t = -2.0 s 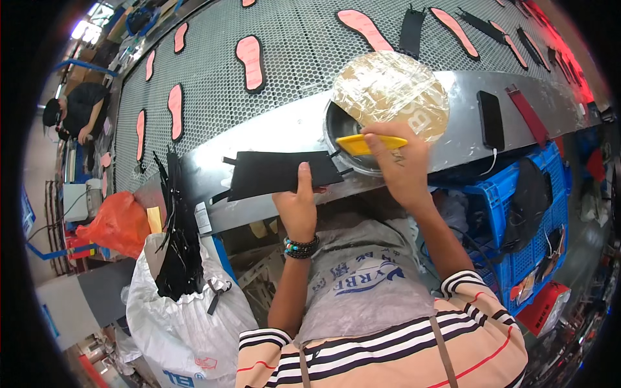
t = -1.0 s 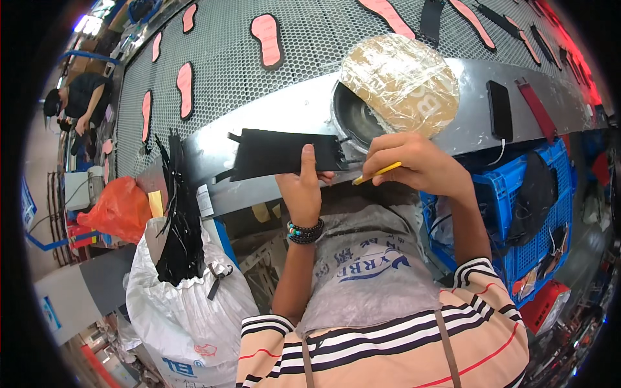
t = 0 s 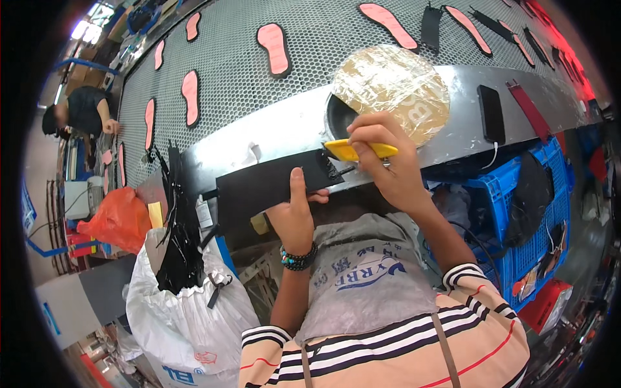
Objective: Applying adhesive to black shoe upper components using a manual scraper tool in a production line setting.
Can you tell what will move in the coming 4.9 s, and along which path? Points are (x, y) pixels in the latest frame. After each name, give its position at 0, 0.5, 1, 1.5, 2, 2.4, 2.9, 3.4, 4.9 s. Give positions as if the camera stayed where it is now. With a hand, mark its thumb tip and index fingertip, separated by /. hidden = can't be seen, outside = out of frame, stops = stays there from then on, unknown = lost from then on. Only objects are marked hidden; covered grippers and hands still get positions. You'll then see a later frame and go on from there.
yellow adhesive scraper brush: (359, 149) (382, 149) (386, 156) (376, 142) (374, 141) (386, 132) (357, 170) (361, 181) (400, 142)
black shoe upper strap: (275, 182) (320, 192) (272, 180) (271, 193) (275, 185) (280, 186) (284, 189) (277, 189) (268, 199)
left hand: (295, 169)/(305, 173) (301, 213)/(316, 205) (304, 164)/(317, 151) (304, 177)/(299, 164) (313, 172)/(303, 156) (317, 172)/(306, 157) (316, 173)/(309, 159) (313, 170)/(306, 154) (304, 176)/(296, 156)
right hand: (357, 149)/(355, 143) (358, 152)/(360, 145) (370, 159)/(366, 141) (375, 141)/(372, 129) (370, 142)/(370, 135) (382, 125)/(377, 124) (353, 170)/(352, 163) (355, 182)/(354, 172) (386, 139)/(395, 125)

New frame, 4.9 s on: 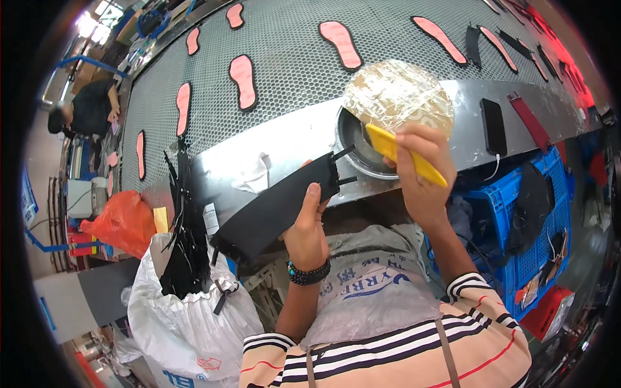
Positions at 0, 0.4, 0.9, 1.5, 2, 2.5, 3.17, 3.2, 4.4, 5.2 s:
yellow adhesive scraper brush: (405, 154) (442, 153) (492, 163) (432, 147) (440, 162) (445, 156) (387, 161) (385, 161) (360, 168) (359, 187)
black shoe upper strap: (277, 207) (290, 121) (413, 34) stops
black shoe upper strap: hidden hidden hidden hidden hidden (178, 193) (287, 258) (291, 261) (276, 192) (262, 193)
left hand: (311, 185)/(304, 166) (318, 132)/(323, 130) (381, 23)/(373, 29) (302, 374)/(312, 376) (347, 287)/(358, 284) (182, 208)/(177, 209) (297, 274)/(313, 242) (303, 280)/(326, 253) (303, 189)/(293, 178) (291, 186)/(281, 175)
right hand: (392, 151)/(401, 138) (439, 148)/(442, 140) (493, 161)/(494, 154) (430, 138)/(425, 132) (450, 153)/(442, 145) (451, 146)/(443, 143) (384, 159)/(382, 151) (382, 160)/(380, 151) (353, 167)/(352, 159) (356, 199)/(347, 188)

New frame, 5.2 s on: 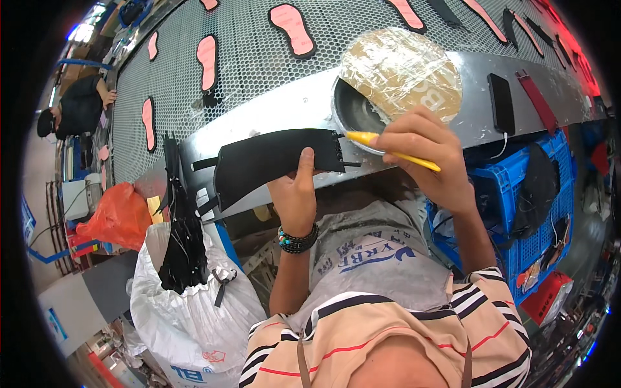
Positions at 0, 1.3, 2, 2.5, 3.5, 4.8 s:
yellow adhesive scraper brush: (391, 150) (367, 154) (391, 141) (375, 183) (366, 126) (348, 176)
black shoe upper strap: (277, 160) (253, 173) (308, 186) (251, 181) (255, 166) (251, 176)
left hand: (309, 152)/(298, 141) (288, 157)/(274, 144) (279, 208)/(298, 177) (281, 163)/(291, 139) (288, 151)/(291, 146) (287, 157)/(289, 153)
right hand: (387, 164)/(379, 150) (366, 148)/(365, 145) (363, 152)/(365, 134) (346, 170)/(349, 168) (358, 130)/(361, 123) (338, 175)/(337, 168)

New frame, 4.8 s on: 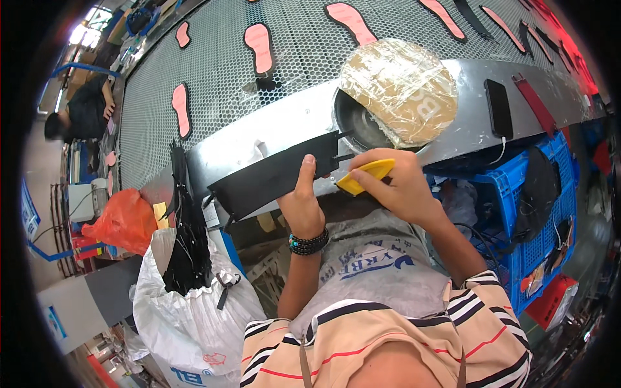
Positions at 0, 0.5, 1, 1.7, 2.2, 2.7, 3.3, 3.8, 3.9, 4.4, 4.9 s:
yellow adhesive scraper brush: (366, 176) (386, 153) (388, 148) (363, 128) (454, 158) (473, 167) (412, 25) (442, 28) (458, 17) (468, 10) (386, 129)
black shoe upper strap: (276, 177) (276, 173) (263, 160) (283, 167) (340, 33) (429, 9) (396, 22) (418, 20) (434, 15) (439, 13) (439, 13)
black shoe upper strap: hidden hidden hidden hidden hidden hidden hidden hidden hidden (172, 180) (290, 234)
left hand: (308, 160)/(310, 158) (308, 158)/(304, 154) (302, 143)/(291, 134) (316, 154)/(311, 150) (357, 46)/(363, 58) (247, 387)/(287, 372) (125, 274)/(131, 276) (157, 208)/(159, 206) (160, 197)/(159, 196) (168, 188)/(163, 186) (293, 237)/(326, 212)
right hand: (357, 175)/(356, 169) (371, 145)/(369, 140) (380, 134)/(381, 132) (358, 124)/(360, 116) (446, 150)/(452, 143) (471, 156)/(472, 154) (413, 31)/(408, 20) (445, 30)/(442, 20) (453, 20)/(454, 15) (469, 2)/outside (381, 132)/(376, 121)

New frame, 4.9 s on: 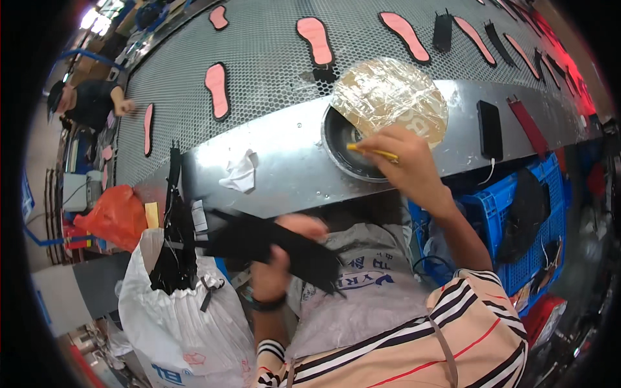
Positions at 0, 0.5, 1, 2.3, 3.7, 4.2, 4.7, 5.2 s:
yellow adhesive scraper brush: (373, 151) (369, 162) (365, 157) (353, 205) (363, 155) (367, 173) (379, 153) (358, 152)
black shoe upper strap: (275, 248) (297, 255) (266, 184) (268, 175) (275, 164) (282, 202) (240, 191) (255, 194)
left hand: (277, 253)/(310, 228) (324, 262)/(327, 254) (286, 176)/(294, 189) (284, 167)/(293, 179) (291, 161)/(288, 157) (233, 210)/(277, 189) (258, 182)/(262, 172) (286, 187)/(284, 182)
right hand: (367, 154)/(364, 143) (363, 162)/(363, 155) (360, 158)/(363, 150) (351, 219)/(346, 206) (364, 147)/(357, 140) (333, 162)/(340, 170) (362, 149)/(363, 143) (352, 155)/(350, 146)

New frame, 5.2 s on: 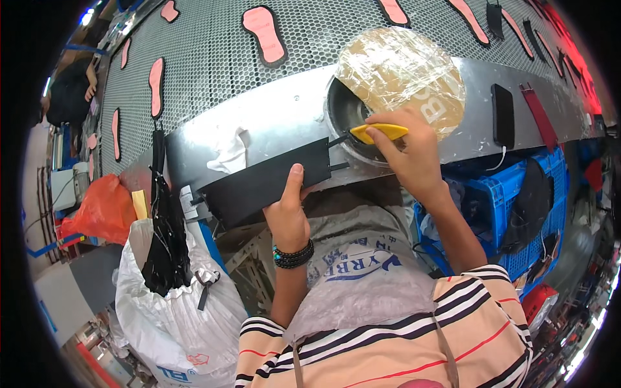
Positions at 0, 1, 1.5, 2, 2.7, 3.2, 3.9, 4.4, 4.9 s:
yellow adhesive scraper brush: (378, 132) (368, 168) (372, 162) (374, 145) (354, 164) (439, 171) (461, 168) (442, 157) (387, 138)
black shoe upper strap: (267, 180) (265, 191) (275, 180) (280, 181) (273, 183) (272, 65) (464, 4) stops
black shoe upper strap: hidden hidden hidden hidden hidden hidden hidden (142, 156) (214, 225)
left hand: (295, 168)/(292, 162) (295, 169)/(291, 168) (302, 158)/(287, 152) (302, 162)/(289, 156) (298, 163)/(289, 157) (296, 72)/(305, 78) (154, 170)/(147, 188) (138, 175)/(135, 176) (227, 257)/(269, 228)
right hand: (371, 134)/(370, 124) (359, 157)/(358, 152) (364, 157)/(363, 150) (363, 140)/(366, 133) (350, 159)/(352, 150) (434, 161)/(435, 160) (461, 154)/(460, 151) (448, 144)/(446, 137) (380, 140)/(375, 130)

